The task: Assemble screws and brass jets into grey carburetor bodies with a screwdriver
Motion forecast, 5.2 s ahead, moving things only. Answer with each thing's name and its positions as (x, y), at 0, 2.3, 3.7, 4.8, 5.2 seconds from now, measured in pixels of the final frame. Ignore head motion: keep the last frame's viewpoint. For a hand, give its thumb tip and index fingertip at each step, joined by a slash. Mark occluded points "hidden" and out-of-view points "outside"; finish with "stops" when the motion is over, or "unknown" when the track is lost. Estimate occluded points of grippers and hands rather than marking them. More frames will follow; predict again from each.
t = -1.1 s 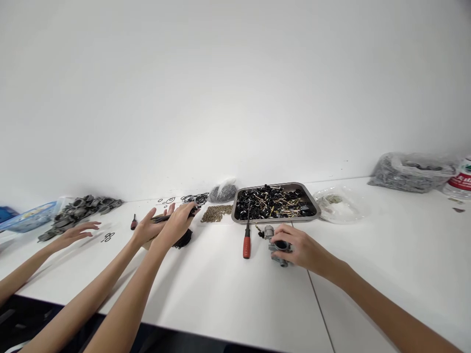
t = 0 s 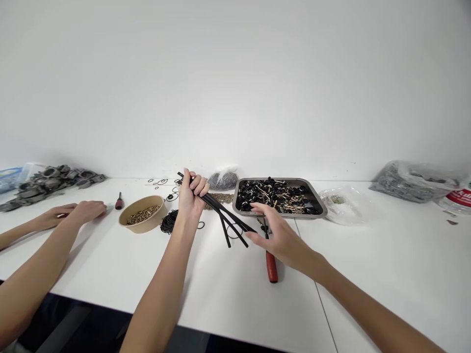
bundle of black rubber tubes: (217, 208) outside outside stops
brass shaft with black lever: hidden hidden hidden (267, 220) (275, 213)
left hand: (186, 166)/(192, 177) (237, 190)/(240, 186) (265, 229)/(263, 226) (264, 222)/(264, 218) (277, 213)/(272, 207)
right hand: (250, 229)/(252, 205) outside (294, 209)/(290, 212) (282, 226)/(273, 213) (284, 217)/(282, 219)

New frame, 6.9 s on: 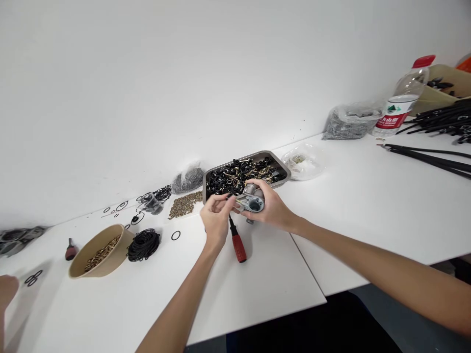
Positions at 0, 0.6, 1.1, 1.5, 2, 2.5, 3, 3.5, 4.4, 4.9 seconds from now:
grey carburetor body: (252, 200) (253, 200) (253, 202) (254, 200) (257, 224) (257, 225) (258, 225) (259, 224) (257, 225) (257, 227)
large black O-ring: (214, 226) (214, 226) (214, 226) (214, 226) (214, 226) (210, 227) (133, 194) hidden hidden hidden
left hand: (238, 198)/(231, 197) (242, 205)/(241, 200) (237, 203)/(235, 198) (238, 206)/(241, 204) (215, 206)/(222, 204) (207, 240)/(210, 239) (138, 199)/(137, 198) (160, 209)/(160, 209) (133, 183)/(132, 180) (158, 250)/(154, 228)
right hand: (243, 212)/(246, 184) (246, 213)/(245, 184) (247, 213)/(244, 184) (248, 213)/(244, 183) (260, 243)/(237, 213) (261, 243)/(238, 215) (262, 241)/(240, 214) (263, 242)/(241, 212) (259, 242)/(239, 213) (256, 244)/(239, 214)

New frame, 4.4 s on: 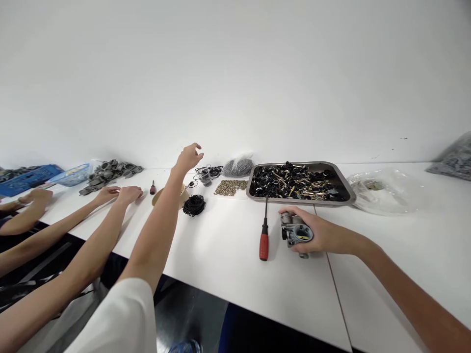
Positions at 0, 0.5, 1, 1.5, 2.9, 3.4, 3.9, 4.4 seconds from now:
bunch of black rubber gasket rings: (194, 205) (197, 205) (197, 202) (190, 197) (204, 167) (196, 171) stops
left hand: (202, 156)/(201, 153) (204, 213)/(204, 195) (201, 207)/(201, 199) (191, 191)/(193, 187) (204, 172)/(202, 168) (195, 159)/(195, 155) (205, 215)/(203, 214) (247, 185)/(248, 184)

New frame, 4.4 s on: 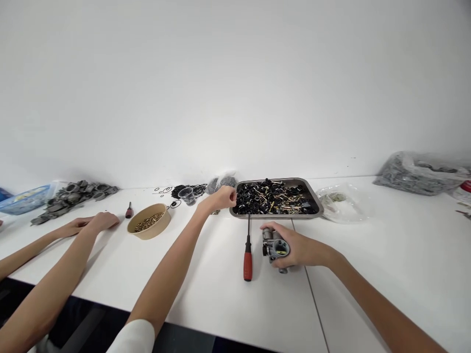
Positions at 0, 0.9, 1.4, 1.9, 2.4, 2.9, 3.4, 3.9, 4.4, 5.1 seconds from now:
left hand: (232, 204)/(232, 203) (233, 198)/(232, 200) (180, 177)/(179, 179) (180, 189)/(179, 190) (237, 205)/(233, 211) (233, 210)/(227, 220) (243, 219)/(235, 229) (241, 215)/(239, 213) (239, 215)/(241, 207) (242, 213)/(246, 207)
right hand: (277, 267)/(263, 229) (275, 264)/(263, 228) (274, 258)/(262, 227) (273, 257)/(263, 227) (273, 261)/(262, 227) (286, 202)/(282, 191) (258, 200)/(253, 198) (251, 199)/(251, 196) (238, 209)/(239, 209) (276, 199)/(268, 198)

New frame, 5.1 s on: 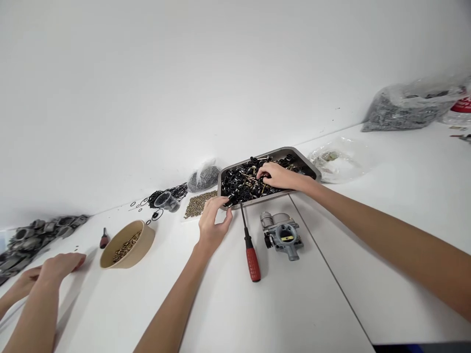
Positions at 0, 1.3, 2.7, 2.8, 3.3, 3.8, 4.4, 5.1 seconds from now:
clump of black levers with brass shafts: hidden hidden hidden hidden hidden (272, 167) (283, 158) (283, 162)
left hand: (229, 209)/(231, 200) (233, 206)/(224, 204) (232, 208)/(225, 208) (233, 209)/(226, 208) (233, 209)/(226, 209) (233, 209)/(226, 208) stops
right hand: (265, 179)/(257, 181) (258, 183)/(249, 176) (263, 185)/(263, 163) (263, 184)/(263, 163) (269, 175)/(269, 167) (273, 173)/(267, 169) (279, 151)/(279, 148) (273, 154)/(271, 152)

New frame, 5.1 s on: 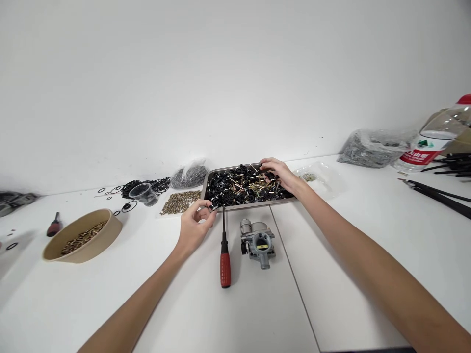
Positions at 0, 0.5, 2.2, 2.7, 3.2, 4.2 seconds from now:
long red-handled screwdriver: (225, 255) (225, 255) (225, 255) (225, 255) (225, 255) (147, 179)

